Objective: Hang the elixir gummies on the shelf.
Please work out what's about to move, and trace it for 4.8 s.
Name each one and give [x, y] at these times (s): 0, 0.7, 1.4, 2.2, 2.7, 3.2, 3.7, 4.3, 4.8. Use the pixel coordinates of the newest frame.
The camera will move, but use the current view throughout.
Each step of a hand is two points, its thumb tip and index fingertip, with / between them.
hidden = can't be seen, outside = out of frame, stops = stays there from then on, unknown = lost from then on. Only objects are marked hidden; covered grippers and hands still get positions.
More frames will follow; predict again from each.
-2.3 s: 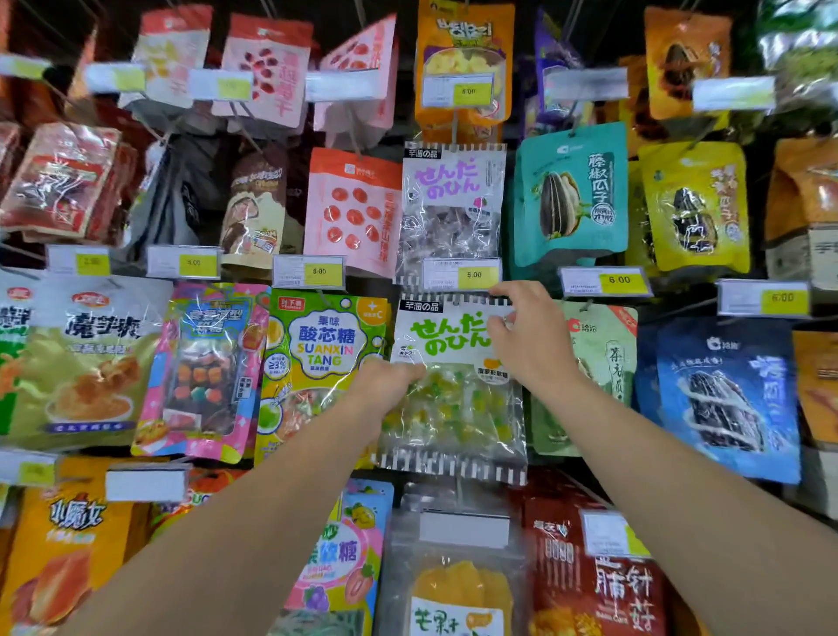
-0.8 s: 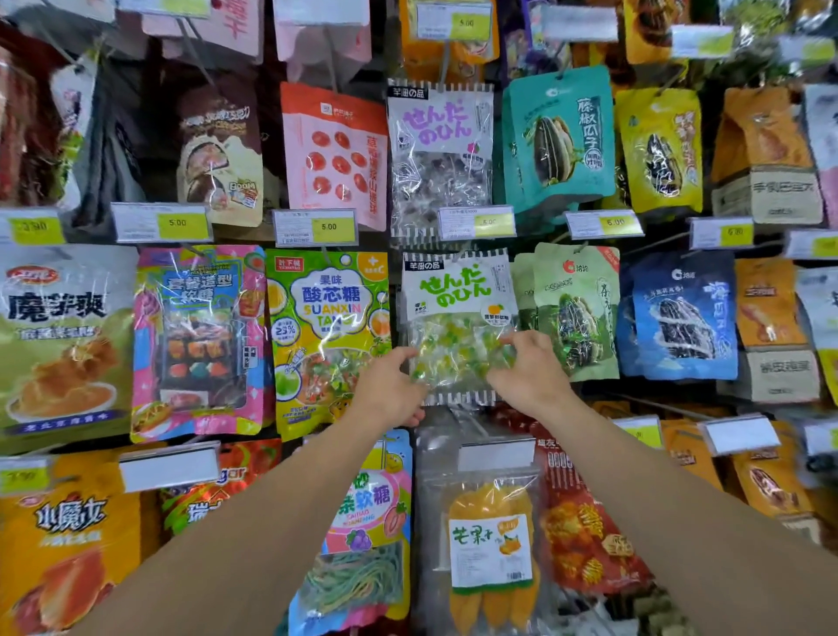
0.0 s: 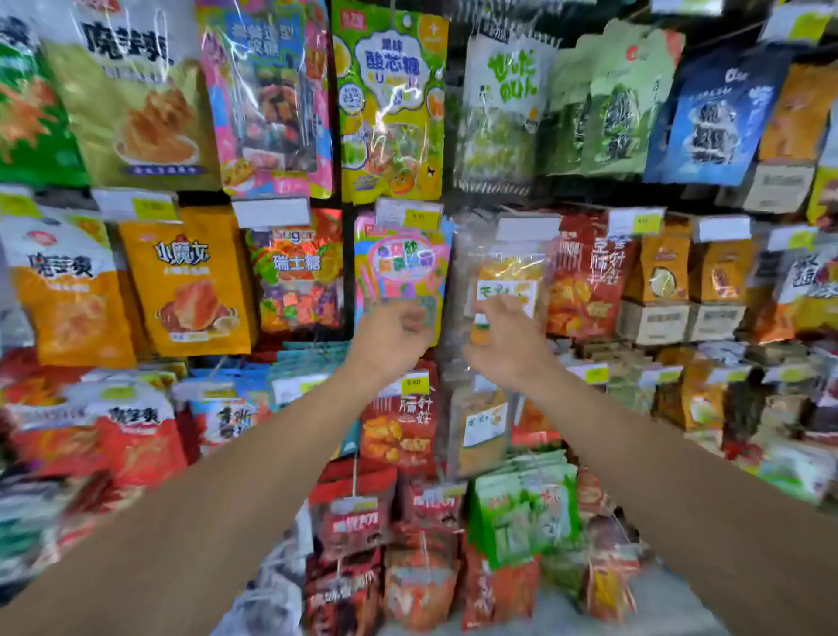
left hand: [430, 334]/[426, 318] outside outside outside outside outside outside outside outside
right hand: [464, 349]/[473, 308] outside outside outside outside outside outside outside outside

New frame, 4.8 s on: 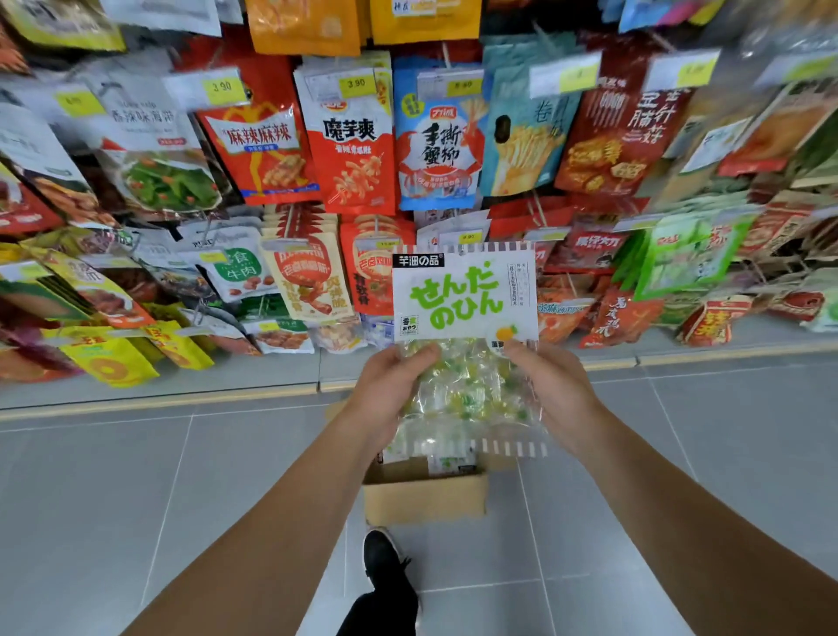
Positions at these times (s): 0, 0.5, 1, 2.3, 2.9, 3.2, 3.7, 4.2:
green and white gummy bag: [467, 351] outside outside outside outside outside outside outside
left hand: [441, 347]/[431, 361] outside outside outside outside outside outside outside
right hand: [501, 340]/[495, 345] outside outside unknown

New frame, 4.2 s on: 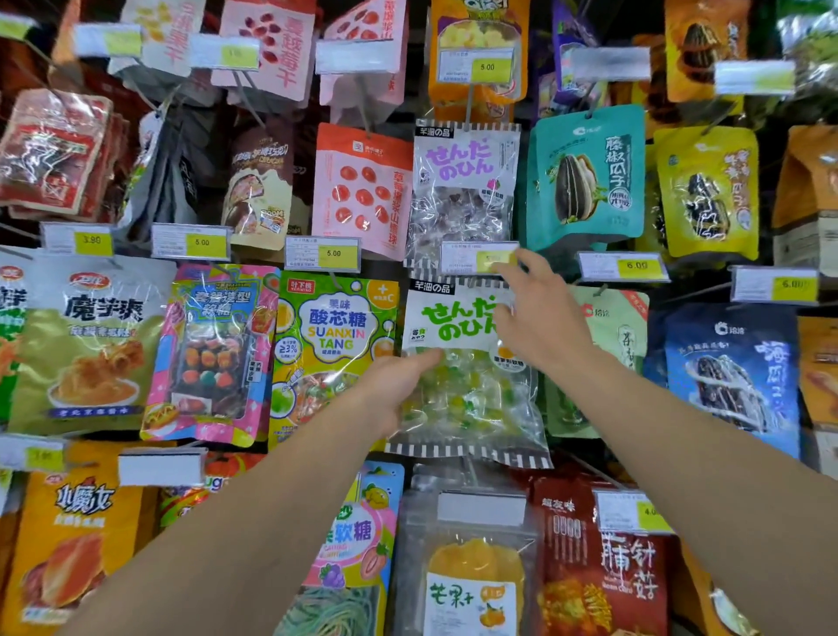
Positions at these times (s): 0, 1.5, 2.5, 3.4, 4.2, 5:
green and white gummy bag: [469, 371] [456, 366] [437, 346] stops
left hand: [445, 347]/[416, 357] [391, 444]/[384, 411] unknown
right hand: [501, 301]/[497, 260] [472, 448]/[498, 401] unknown

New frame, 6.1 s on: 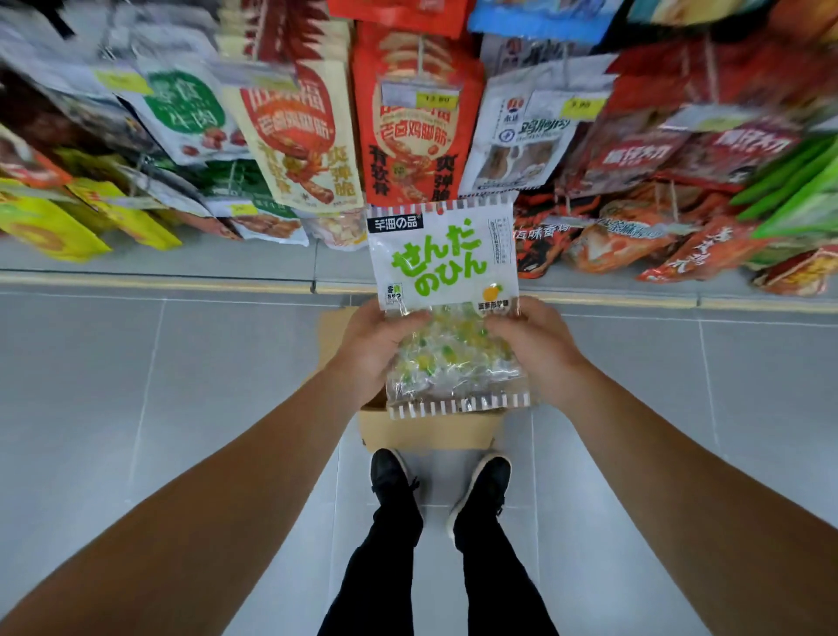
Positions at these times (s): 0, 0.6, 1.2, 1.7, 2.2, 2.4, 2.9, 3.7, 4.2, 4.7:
green and white gummy bag: [448, 308] outside hidden hidden hidden hidden hidden hidden hidden hidden
left hand: [436, 324]/[432, 304] outside unknown
right hand: [482, 317]/[489, 318] outside unknown

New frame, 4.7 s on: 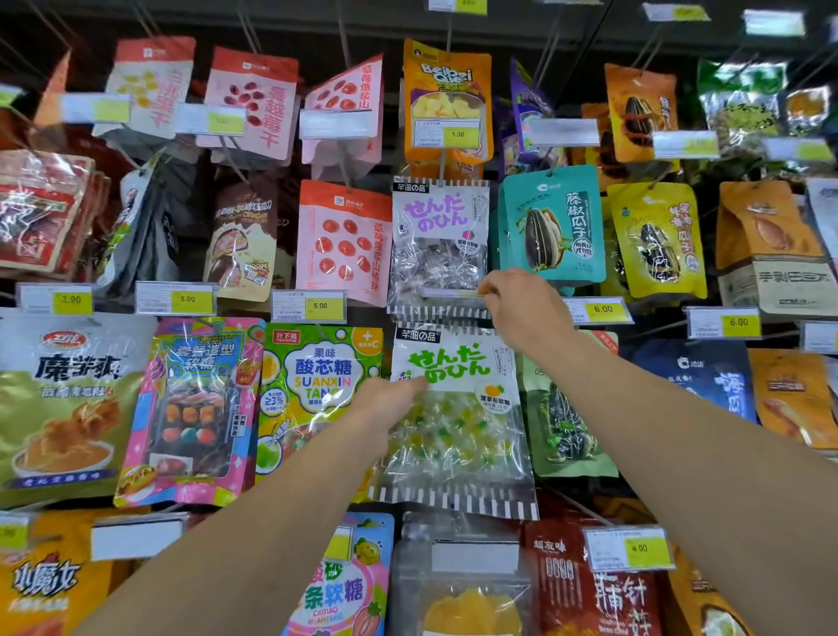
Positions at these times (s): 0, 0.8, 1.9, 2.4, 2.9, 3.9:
green and white gummy bag: [454, 417] [453, 406] [459, 422] [445, 415] [419, 414] [264, 577]
left hand: [427, 375]/[398, 384] [425, 366]/[396, 375] [429, 440]/[403, 420] [413, 444]/[405, 402] [404, 477]/[387, 432] outside
right hand: [492, 291]/[482, 291] [489, 291]/[481, 291] [498, 463]/[519, 424] [494, 442]/[508, 412] [455, 490]/[481, 442] outside

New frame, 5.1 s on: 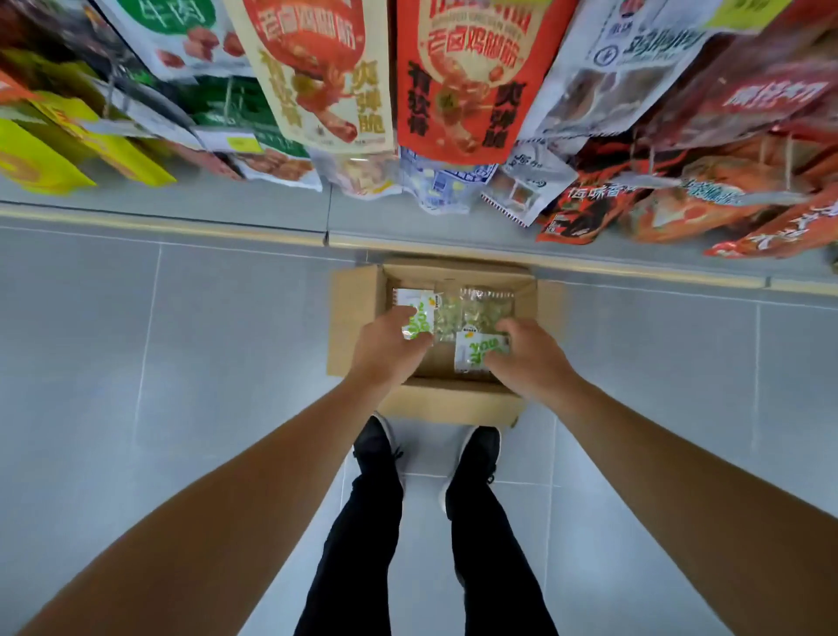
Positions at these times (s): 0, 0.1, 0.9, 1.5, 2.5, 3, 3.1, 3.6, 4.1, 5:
green and white gummy bag: [482, 330] [482, 330] [483, 330] [459, 326] [475, 304] hidden hidden hidden hidden hidden
left hand: [428, 333]/[417, 307] [430, 336]/[419, 320] [467, 349]/[463, 346] [439, 332]/[440, 321] [442, 317]/[409, 280] unknown
right hand: [489, 355]/[497, 324] [481, 352]/[488, 327] [484, 353]/[499, 336] [482, 338]/[490, 301] [507, 348]/[506, 318] unknown

